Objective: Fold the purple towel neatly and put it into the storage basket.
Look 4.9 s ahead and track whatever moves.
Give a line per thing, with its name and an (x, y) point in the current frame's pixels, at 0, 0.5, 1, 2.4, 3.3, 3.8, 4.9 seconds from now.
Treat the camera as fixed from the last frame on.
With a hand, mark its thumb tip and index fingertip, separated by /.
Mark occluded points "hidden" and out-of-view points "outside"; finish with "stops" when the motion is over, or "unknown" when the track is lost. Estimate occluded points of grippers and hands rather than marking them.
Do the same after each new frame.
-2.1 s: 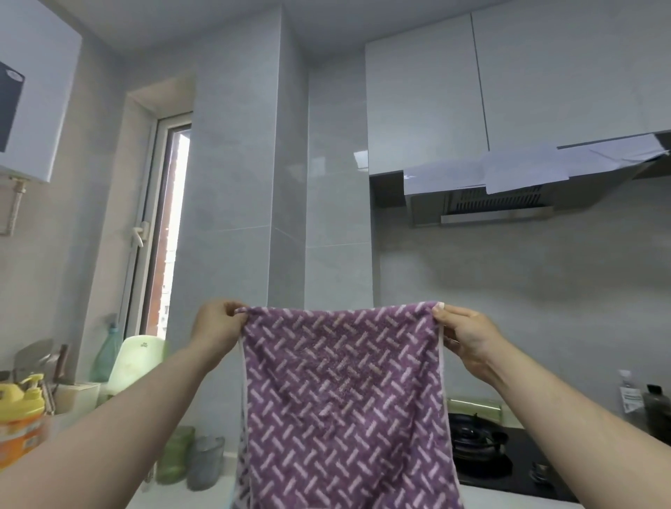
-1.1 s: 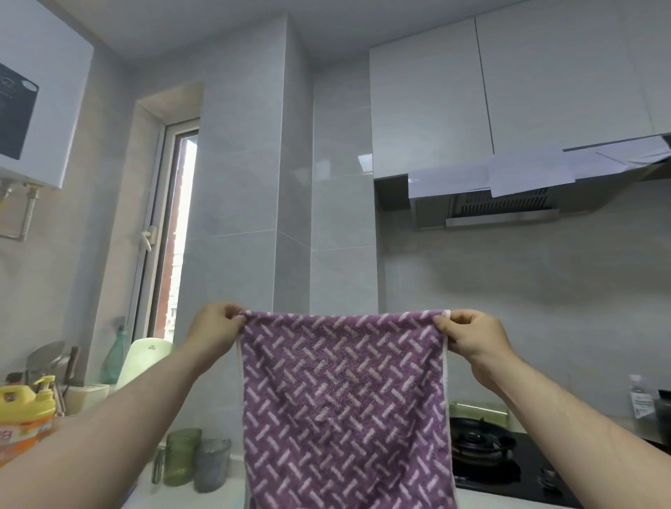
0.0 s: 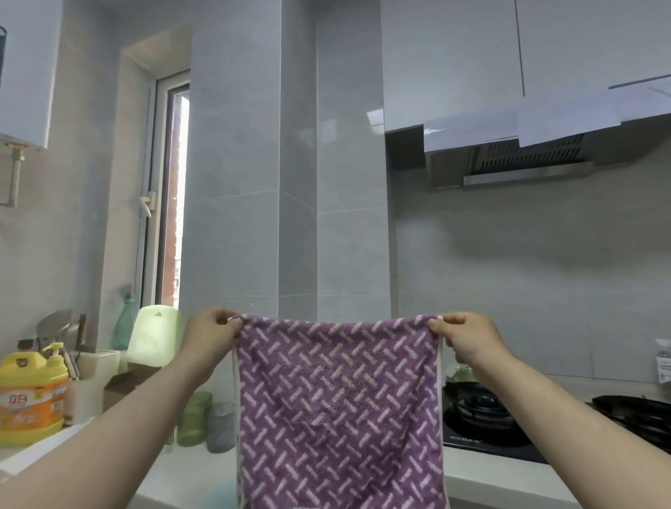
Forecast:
purple patterned towel: (339, 417) (332, 438) (334, 476) (335, 477) (337, 481) (337, 482) (338, 496)
left hand: (237, 317)/(243, 319) (272, 383)/(274, 377) (311, 444)/(301, 411) outside outside outside outside
right hand: (430, 320)/(432, 323) (392, 396)/(388, 377) (357, 448)/(362, 419) (372, 499)/(368, 482) outside outside outside

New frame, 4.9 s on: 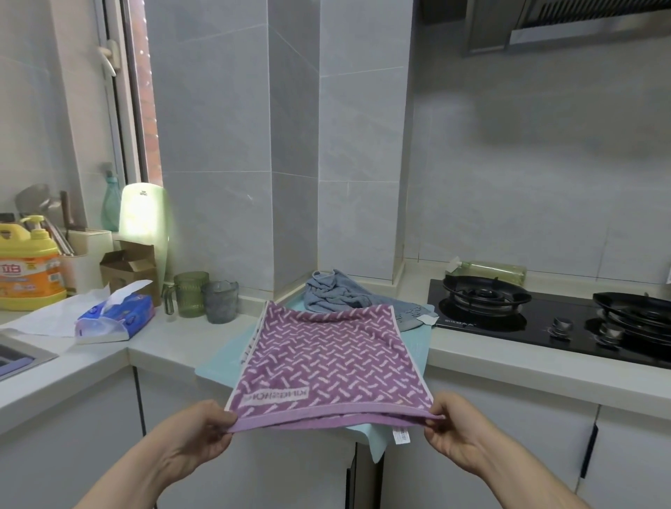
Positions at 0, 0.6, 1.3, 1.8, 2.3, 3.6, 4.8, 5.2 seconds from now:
purple patterned towel: (331, 359) (329, 339) (327, 293) (330, 275) (327, 262) (331, 383) (325, 374) (323, 373)
left hand: (235, 427)/(217, 418) (236, 347)/(237, 341) (236, 240)/(245, 234) (240, 180)/(248, 172) (238, 222)/(247, 214) (226, 358)/(226, 367) (255, 332)/(250, 347) (256, 327)/(247, 341)
right hand: (431, 422)/(421, 409) (427, 363)/(425, 356) (429, 261)/(424, 252) (425, 194)/(422, 185) (421, 223)/(416, 213) (439, 365)/(443, 367) (394, 336)/(398, 344) (392, 336)/(397, 340)

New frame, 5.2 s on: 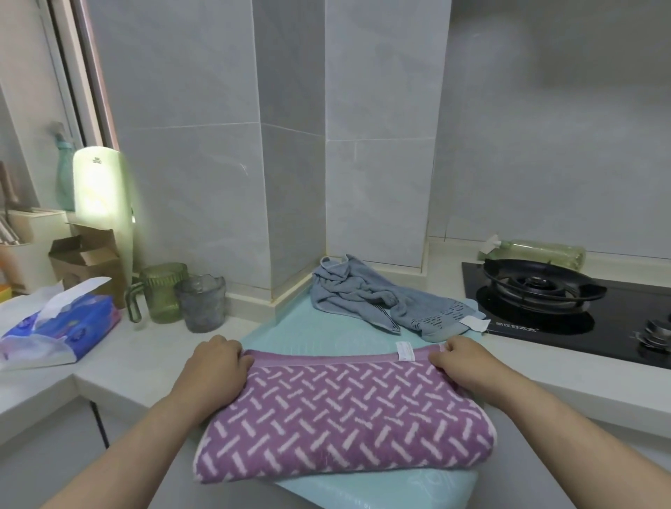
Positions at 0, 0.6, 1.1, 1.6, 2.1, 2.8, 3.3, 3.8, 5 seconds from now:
purple patterned towel: (342, 411) (334, 390) (317, 392) (323, 391) (322, 388) (334, 397) (331, 403) (334, 404) (365, 406)
left hand: (246, 345)/(235, 366) (261, 325)/(249, 317) (415, 391)/(399, 358) (416, 392)/(401, 359) (435, 416)/(409, 367) (190, 430)/(201, 410) (205, 432)/(211, 431) (201, 452)/(201, 448) (246, 414)/(263, 367)
right hand: (434, 354)/(443, 361) (420, 341)/(423, 344) (448, 410)/(446, 417) (452, 409)/(455, 421) (432, 393)/(432, 404) (442, 419)/(437, 426) (448, 419)/(445, 424) (454, 434)/(450, 432) (479, 417)/(459, 371)

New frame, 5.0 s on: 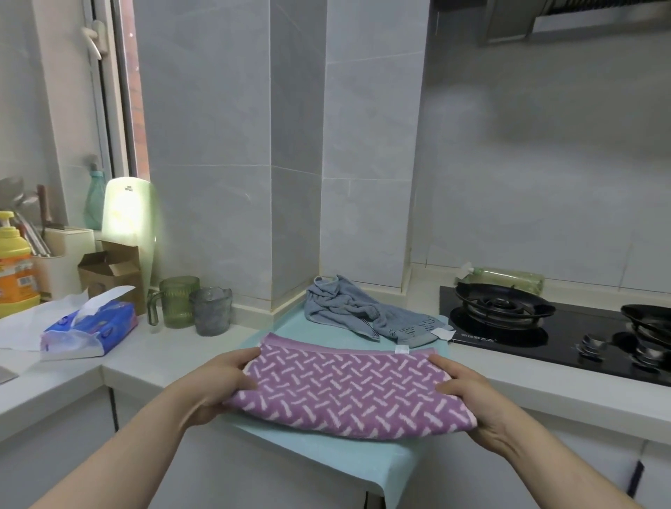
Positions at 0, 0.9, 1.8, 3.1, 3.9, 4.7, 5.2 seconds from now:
purple patterned towel: (346, 388) (355, 389) (333, 394) (297, 388) (308, 393) stops
left hand: (251, 391)/(265, 358) (404, 428)/(374, 367) (314, 350)/(310, 368) (262, 362)/(276, 335) (304, 366)/(301, 346) (304, 356)/(295, 334) (299, 353)/(294, 339)
right hand: (435, 397)/(422, 364) (432, 367)/(425, 348) (375, 353)/(366, 342) (309, 371)/(317, 347) (313, 376)/(326, 351) (317, 378)/(325, 352) (344, 368)/(350, 384)

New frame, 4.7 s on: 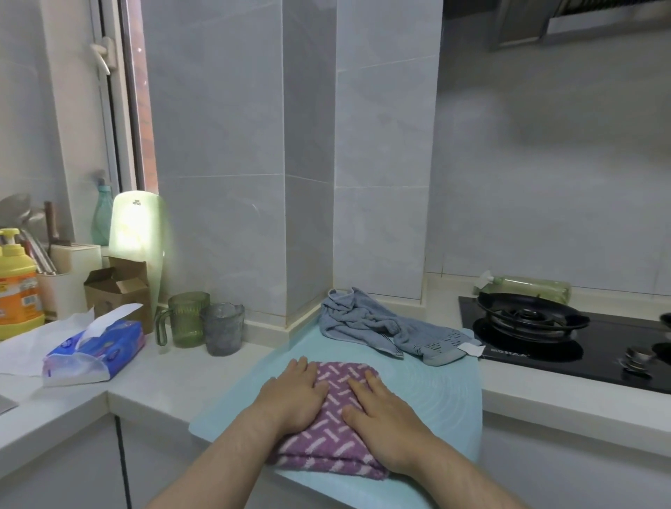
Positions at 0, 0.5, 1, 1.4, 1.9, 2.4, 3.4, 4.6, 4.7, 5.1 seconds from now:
purple patterned towel: (331, 420) (335, 417) (322, 407) (356, 389) (360, 402) (361, 411) (361, 418) (367, 428) stops
left hand: (325, 377)/(314, 353) (320, 375)/(312, 358) (286, 368)/(277, 349) (323, 390)/(326, 348) (326, 396)/(332, 386) (315, 413)/(330, 397) (312, 409)/(317, 366) (311, 433)/(324, 403) (314, 429)/(327, 373) (333, 428)/(326, 430)
right hand: (343, 404)/(349, 373) (372, 392)/(380, 410) (352, 402)/(356, 379) (397, 348)/(363, 329) (397, 416)/(387, 401) (407, 423)/(398, 404) (405, 422)/(394, 393) (423, 435)/(415, 418) (425, 432)/(410, 403) (400, 440)/(407, 443)

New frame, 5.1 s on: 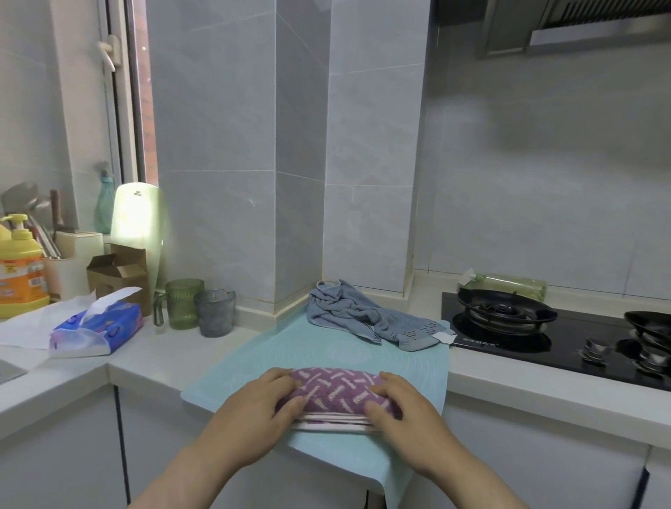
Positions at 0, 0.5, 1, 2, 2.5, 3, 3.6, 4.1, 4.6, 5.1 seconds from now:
purple patterned towel: (333, 397) (327, 396) (342, 400) (331, 397) (331, 389) (326, 353) stops
left hand: (305, 394)/(300, 397) (310, 352)/(308, 342) (332, 365)/(322, 385) (312, 389)/(296, 373) (301, 403)/(295, 364) (297, 350)/(284, 339) (291, 357)/(289, 335) (290, 352)/(284, 343) (289, 352)/(287, 347) (291, 350)/(285, 351)
right hand: (362, 404)/(368, 407) (344, 361)/(353, 388) (346, 371)/(350, 392) (350, 386)/(372, 361) (362, 392)/(375, 372) (353, 348)/(363, 336) (360, 355)/(354, 344) (359, 351)/(364, 345) (360, 355)/(360, 346) (363, 365)/(369, 348)

